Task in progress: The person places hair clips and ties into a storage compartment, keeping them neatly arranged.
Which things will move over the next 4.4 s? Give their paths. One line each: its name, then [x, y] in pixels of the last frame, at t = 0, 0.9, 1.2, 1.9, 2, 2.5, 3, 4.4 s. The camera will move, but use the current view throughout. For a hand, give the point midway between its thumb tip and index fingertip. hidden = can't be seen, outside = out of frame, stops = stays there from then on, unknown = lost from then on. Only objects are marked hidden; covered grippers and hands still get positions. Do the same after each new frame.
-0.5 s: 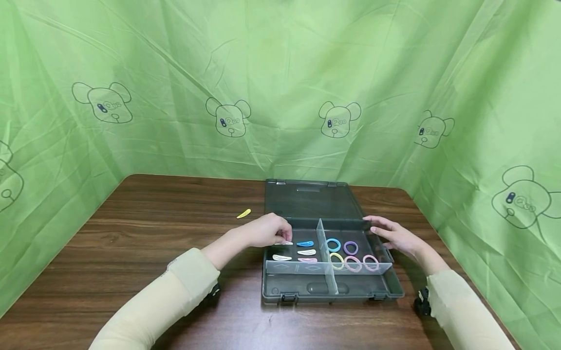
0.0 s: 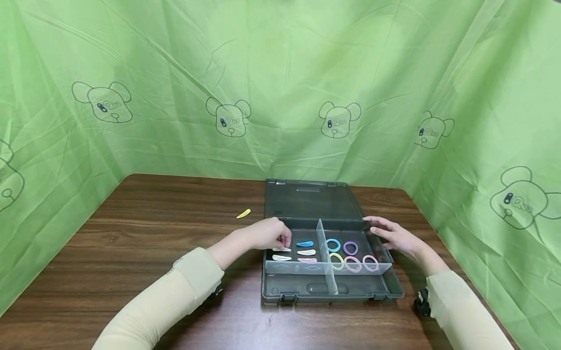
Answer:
left hand: [284, 250] [282, 251] [283, 251] [280, 241] [278, 239] [263, 226] [250, 213] [247, 213]

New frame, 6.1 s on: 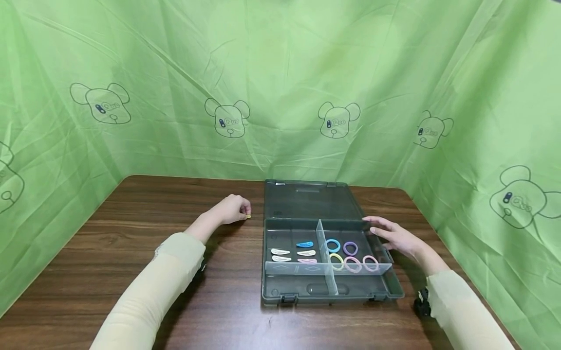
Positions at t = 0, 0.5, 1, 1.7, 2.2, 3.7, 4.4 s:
yellow hair clip: [246, 216] [246, 215] [251, 217] [265, 217] [281, 225] [284, 244] [285, 244]
left hand: [244, 218] [242, 217] [249, 219] [264, 219] [279, 226] [283, 246] [284, 245]

